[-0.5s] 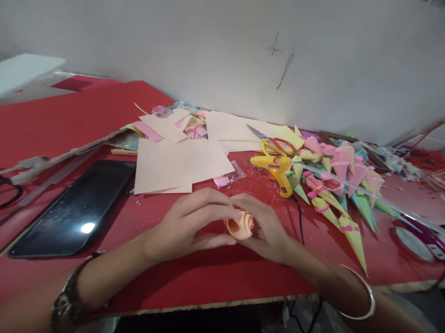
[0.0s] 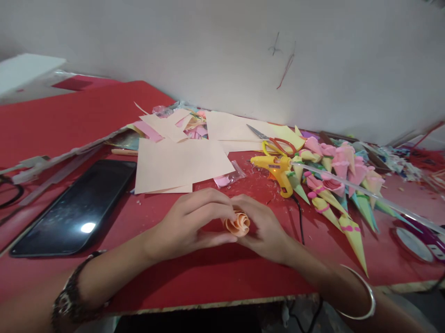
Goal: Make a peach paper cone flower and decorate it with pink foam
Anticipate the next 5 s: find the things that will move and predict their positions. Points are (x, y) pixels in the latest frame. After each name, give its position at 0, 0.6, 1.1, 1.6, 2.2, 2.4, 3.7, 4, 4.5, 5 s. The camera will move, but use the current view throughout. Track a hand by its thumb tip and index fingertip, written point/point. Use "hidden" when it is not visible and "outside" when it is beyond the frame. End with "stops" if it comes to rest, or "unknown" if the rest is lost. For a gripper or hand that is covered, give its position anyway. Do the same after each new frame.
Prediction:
peach paper cone flower: (238, 223) (236, 220) (235, 226) (240, 218) (244, 221) (235, 232) (244, 204) (245, 203) (246, 203) (242, 218)
left hand: (240, 235)/(236, 222) (237, 233)/(231, 220) (238, 244)/(234, 218) (235, 241)/(240, 210) (232, 223)/(235, 211) (233, 225)/(233, 225) (237, 238)/(232, 240) (239, 235)/(230, 249) (238, 237)/(230, 253) (229, 251)/(216, 234)
right hand: (226, 237)/(224, 221) (227, 234)/(225, 221) (229, 235)/(226, 219) (229, 232)/(225, 210) (228, 232)/(230, 214) (225, 248)/(220, 219) (241, 216)/(244, 205) (240, 216)/(238, 199) (241, 211)/(234, 204) (230, 239)/(225, 225)

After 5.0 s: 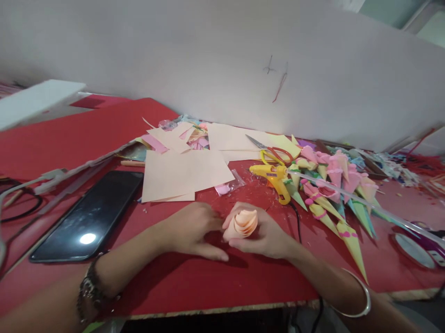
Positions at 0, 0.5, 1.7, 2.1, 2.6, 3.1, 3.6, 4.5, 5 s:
peach paper cone flower: (242, 224) (248, 226) (238, 226) (231, 240) (222, 243) stops
small clear plastic bag of pink foam: (229, 184) (229, 184) (229, 184) (231, 188) (238, 180) (225, 189) (226, 209) (226, 220) (228, 200)
left hand: (230, 256)/(218, 240) (211, 190)/(212, 196) (209, 199)/(209, 203) (233, 208)/(230, 180) (233, 194)/(236, 178) (220, 203)/(229, 183) (232, 224)/(230, 195) (230, 238)/(235, 201) (214, 187)/(217, 177)
right hand: (231, 244)/(227, 230) (240, 229)/(232, 220) (234, 228)/(234, 218) (242, 230)/(230, 216) (252, 207)/(247, 192) (234, 197)/(233, 193) (230, 213)/(234, 204) (234, 224)/(215, 229) (229, 209)/(219, 201)

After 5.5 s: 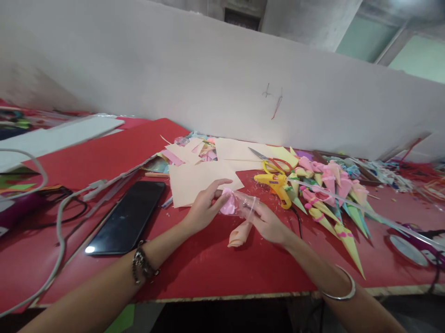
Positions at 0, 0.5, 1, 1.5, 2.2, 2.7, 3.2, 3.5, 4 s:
small clear plastic bag of pink foam: (238, 204) (234, 206) (235, 212) (233, 214) (237, 207) (238, 211) (236, 216) (237, 210) (237, 207)
left hand: (228, 193)/(232, 183) (223, 191)/(229, 181) (230, 198)/(233, 206) (227, 199)/(223, 210) (230, 197)/(229, 207) (232, 200)/(223, 217) (232, 202)/(221, 219) (228, 199)/(216, 213) (227, 195)/(218, 208)
right hand: (243, 210)/(230, 193) (238, 212)/(227, 195) (238, 212)/(228, 208) (233, 218)/(220, 210) (236, 218)/(226, 208) (234, 220)/(223, 210) (233, 224)/(226, 222) (235, 218)/(229, 216) (237, 215)/(233, 215)

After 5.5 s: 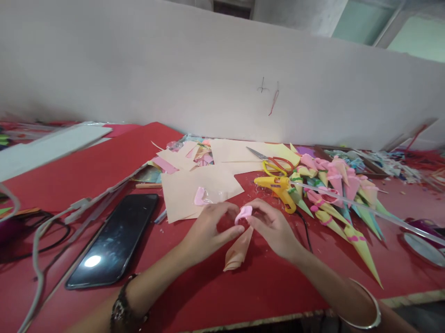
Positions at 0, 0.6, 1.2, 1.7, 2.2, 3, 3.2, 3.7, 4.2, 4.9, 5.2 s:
small pink foam piece: (244, 213) (243, 228) (240, 226) (243, 227) (242, 226) (241, 228) (237, 230) (241, 217) (244, 225) (245, 230) (247, 227)
left hand: (239, 223)/(239, 218) (244, 227)/(251, 232) (244, 227)/(244, 214) (163, 239)/(166, 221) unknown
right hand: (246, 219)/(242, 215) (240, 233)/(233, 226) (239, 234)/(231, 226) (244, 230)/(237, 229) (244, 230)/(240, 230) (242, 230)/(236, 231) (242, 232)/(232, 226) (246, 224)/(237, 213) (245, 229)/(241, 226) (245, 236)/(237, 226) (245, 231)/(238, 228)

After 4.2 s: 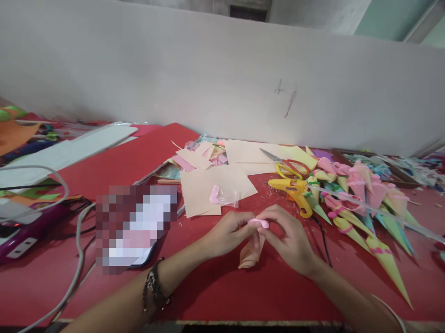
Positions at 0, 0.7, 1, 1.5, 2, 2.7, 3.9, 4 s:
small pink foam piece: (260, 223) (261, 228) (264, 225) (262, 224) (264, 228) (269, 221) (263, 229) (263, 222)
small pink foam piece: hidden hidden hidden (250, 221) (250, 221) (237, 197) (231, 197) (236, 196)
left hand: (261, 222)/(260, 238) (262, 225)/(261, 236) (260, 221)/(262, 235) (265, 224)/(260, 228) (267, 226)/(259, 230) (241, 193)/(242, 208) (233, 190)/(235, 207) (240, 194)/(243, 203)
right hand: (262, 227)/(258, 223) (261, 234)/(254, 223) (261, 229)/(255, 225) (261, 229)/(256, 225) (260, 231)/(258, 231) (270, 221)/(264, 224) (263, 226)/(257, 234) (263, 222)/(255, 224)

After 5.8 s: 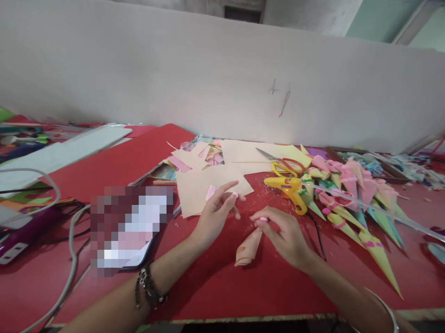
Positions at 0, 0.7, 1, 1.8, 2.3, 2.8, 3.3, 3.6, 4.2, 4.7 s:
peach paper cone flower: (248, 248) (248, 248) (248, 248) (248, 248) (265, 262) (255, 224) (252, 230) (251, 227) (244, 221) (245, 223)
small pink foam piece: (263, 220) (259, 221) (258, 221) (259, 212) (267, 208) (275, 197) (260, 212) (265, 206) (266, 208) (262, 211)
small pink foam piece: (234, 195) (235, 195) (233, 195) (236, 209) stops
left hand: (238, 195)/(239, 185) (238, 196)/(244, 189) (235, 194)/(236, 203) (232, 223)/(250, 216) (253, 260)/(255, 249) (249, 234)/(243, 231) (249, 239)/(254, 231) (255, 238)/(255, 229) (251, 233)/(249, 224) (252, 235)/(250, 229)
right hand: (257, 222)/(253, 225) (256, 222)/(252, 225) (257, 221)/(252, 225) (261, 217)/(254, 214) (267, 210)/(263, 208) (276, 198)/(270, 195) (262, 213)/(254, 210) (266, 209)/(262, 204) (268, 212)/(264, 205) (264, 215)/(259, 210)

